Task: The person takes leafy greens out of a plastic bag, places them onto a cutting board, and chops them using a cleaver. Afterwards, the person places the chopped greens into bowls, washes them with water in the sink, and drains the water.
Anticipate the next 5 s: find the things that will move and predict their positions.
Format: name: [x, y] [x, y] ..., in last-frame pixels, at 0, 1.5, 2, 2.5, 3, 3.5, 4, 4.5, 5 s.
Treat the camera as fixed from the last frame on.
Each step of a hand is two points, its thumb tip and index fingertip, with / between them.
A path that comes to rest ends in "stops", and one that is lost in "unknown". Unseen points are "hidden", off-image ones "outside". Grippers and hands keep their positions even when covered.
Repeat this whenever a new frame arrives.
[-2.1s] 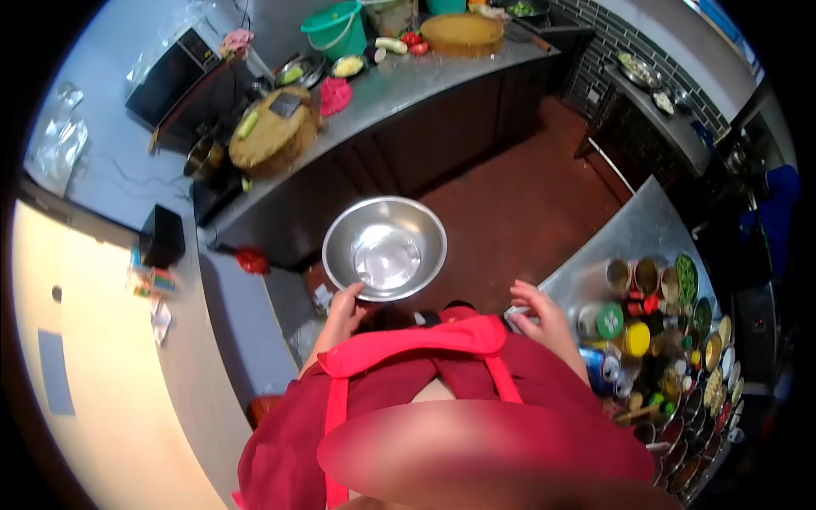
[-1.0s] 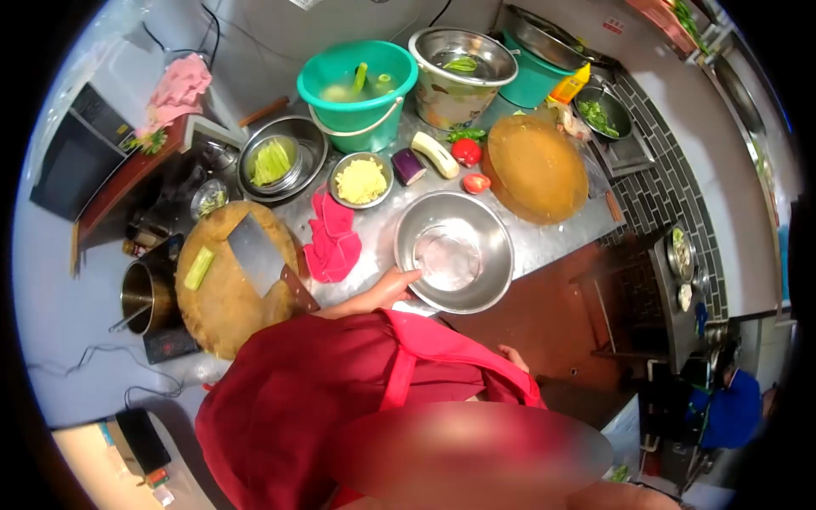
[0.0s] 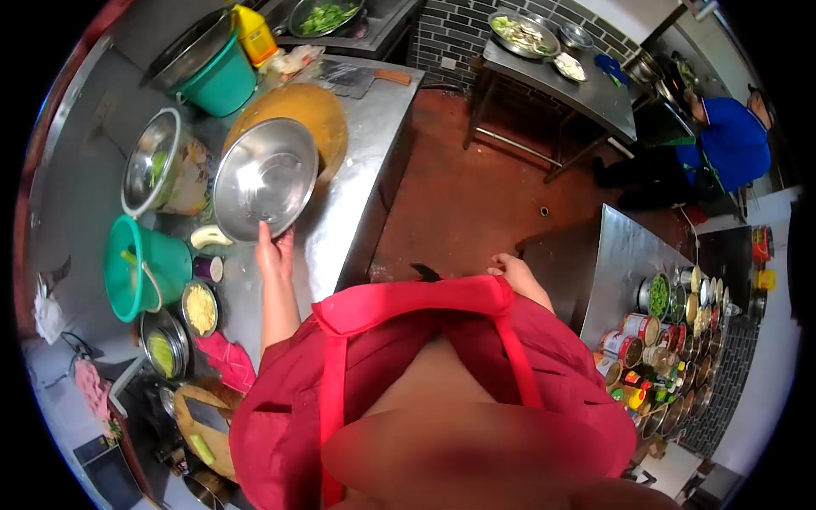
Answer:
stainless steel bowl: [265, 180] [258, 120] stops
left hand: [260, 223]/[269, 217] [301, 83]/[289, 82] [328, 82]/[316, 83] [342, 78]/[332, 81] [347, 76]/[338, 82] [347, 81]/[338, 86] [346, 82]/[338, 88] stops
right hand: [488, 270]/[493, 260] outside outside [330, 28]/[319, 22] [329, 27]/[320, 27] [338, 25]/[323, 22] [336, 30]/[326, 29] [329, 20]/[317, 23] [336, 31]/[324, 30]

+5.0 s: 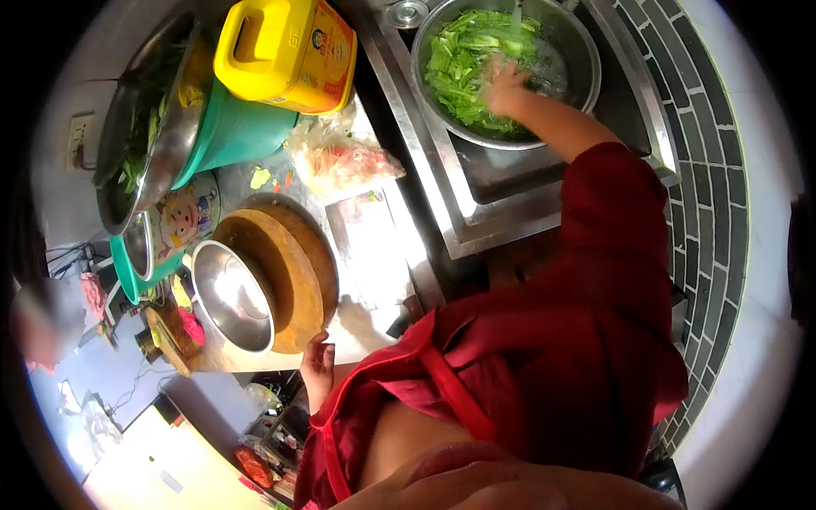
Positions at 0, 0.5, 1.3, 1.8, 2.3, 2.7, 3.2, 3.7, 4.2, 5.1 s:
stainless steel bowl: [233, 296] [233, 296] [231, 297] [243, 294] [384, 191] [405, 183] [398, 218] [399, 220] [405, 212] [425, 219]
chopped leafy greens: [478, 70] [481, 76] [482, 75] [480, 80] [505, 51] [403, 171] [401, 210] [402, 210] [405, 200] [432, 206]
left hand: [330, 347]/[324, 337] [301, 360]/[297, 352] [260, 340]/[272, 331] [267, 354]/[263, 340] [347, 265]/[348, 249] [366, 253]/[366, 238] [365, 289]/[361, 275] [365, 290]/[362, 276] [371, 283]/[370, 266] [380, 283]/[380, 271]
right hand: [495, 99]/[485, 71] [481, 55]/[480, 15] [480, 113]/[486, 56] [500, 63]/[501, 39] [519, 37]/[522, 22] [459, 120]/[450, 58] [468, 96]/[457, 66] [477, 84]/[459, 54] [493, 56]/[495, 36] outside

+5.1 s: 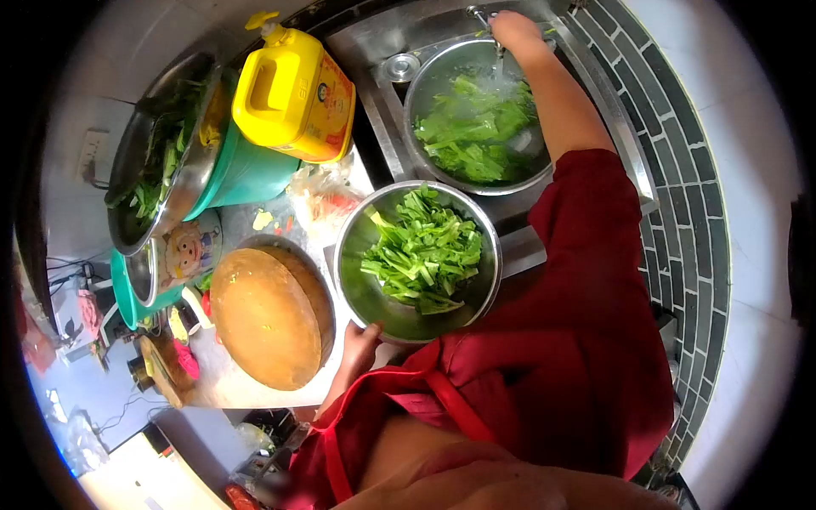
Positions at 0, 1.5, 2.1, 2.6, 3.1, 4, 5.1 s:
stainless steel bowl: [417, 261] [412, 271] [404, 283] stops
chopped leafy greens: [423, 250] [419, 259] [411, 273] [399, 286] [395, 303] [393, 289] [402, 270]
left hand: [376, 321]/[376, 310] [379, 332]/[373, 318] [332, 299]/[317, 278] [362, 295]/[360, 293] [367, 316]/[366, 309] [384, 330]/[372, 304] [388, 335]/[386, 323]
right hand: [491, 20]/[501, 17] [490, 106]/[492, 99] [443, 175]/[435, 162] [418, 284]/[411, 263] [379, 317]/[373, 303] [411, 296]/[408, 289] [389, 329]/[394, 318]

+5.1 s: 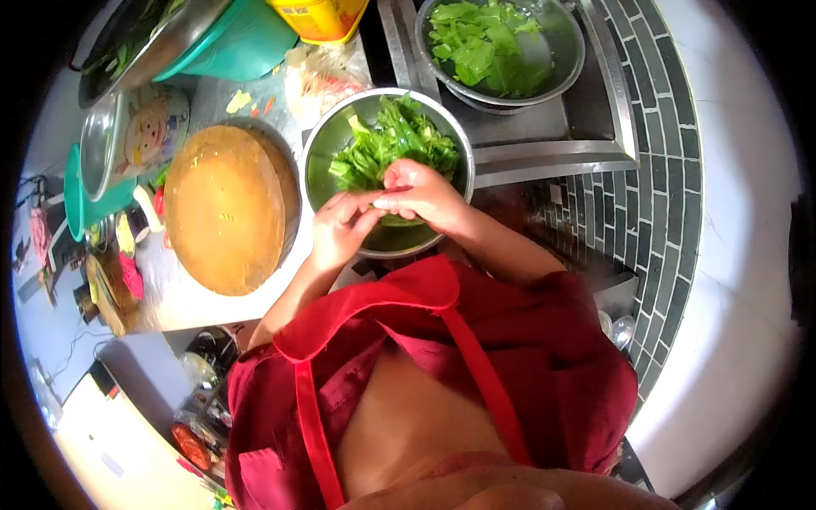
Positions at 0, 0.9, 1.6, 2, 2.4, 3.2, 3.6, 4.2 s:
chopped leafy greens: [395, 147] [395, 147] [395, 147] [395, 147] [395, 147] [390, 166] stops
left hand: [377, 210]/[378, 194] [308, 214]/[309, 210] [302, 218]/[301, 216] [300, 222]/[299, 220] [292, 225]/[292, 224] stops
right hand: [381, 201]/[386, 191] [492, 37]/[492, 21] [439, 38]/[452, 18] [452, 70]/[453, 51] [519, 41]/[519, 43] [417, 157]/[405, 126] [442, 84]/[436, 52] [496, 64]/[500, 59]

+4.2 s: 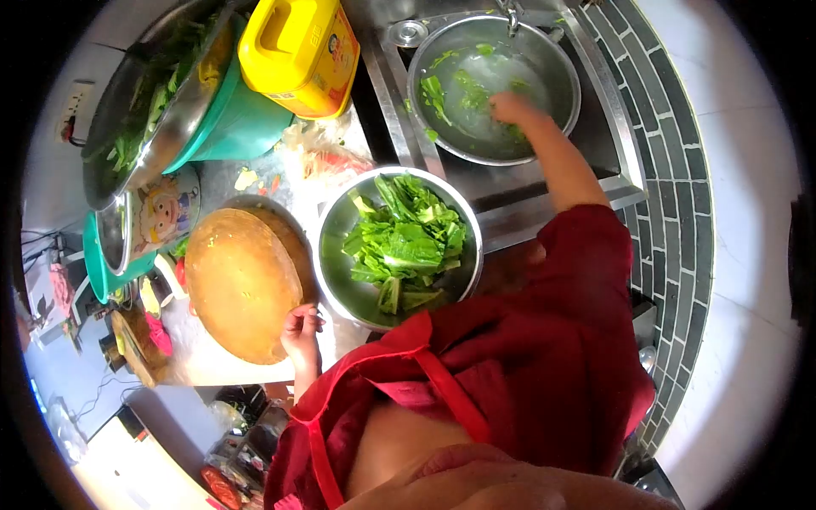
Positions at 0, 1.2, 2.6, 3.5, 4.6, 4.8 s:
chopped leafy greens: [405, 240] [405, 240] [405, 240] [394, 245] [396, 257] [393, 258]
left hand: [312, 310]/[311, 308] [312, 314]/[311, 311] [312, 313]/[311, 311] [305, 347]/[301, 341] [204, 438]/[197, 440] [240, 393]/[234, 385]
right hand: [493, 117]/[496, 109] [491, 61]/[489, 45] [491, 82]/[494, 62] [381, 251]/[389, 216] [424, 288]/[429, 261] [486, 261]/[500, 238]

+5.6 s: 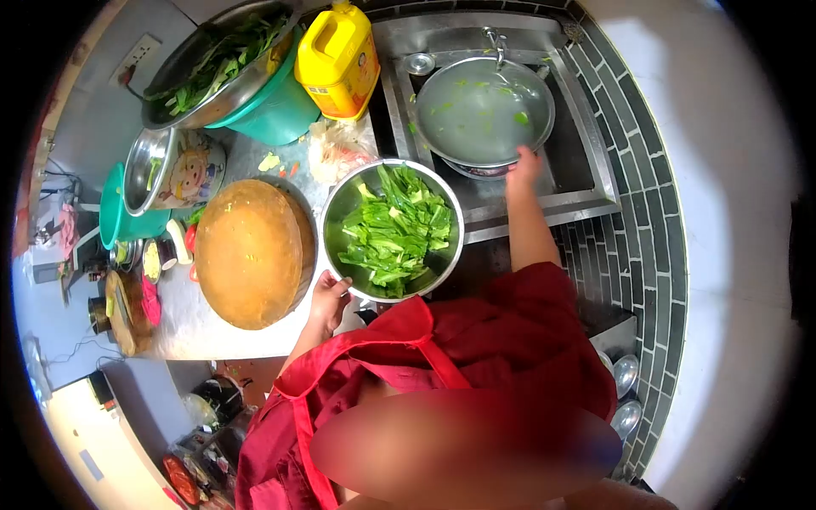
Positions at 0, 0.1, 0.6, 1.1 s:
large metal wash basin: [485, 112] [485, 113] [495, 117] [517, 119]
right hand: [519, 147]/[527, 145] [526, 144]/[532, 143] [549, 123]/[554, 123] [569, 114]/[575, 116]

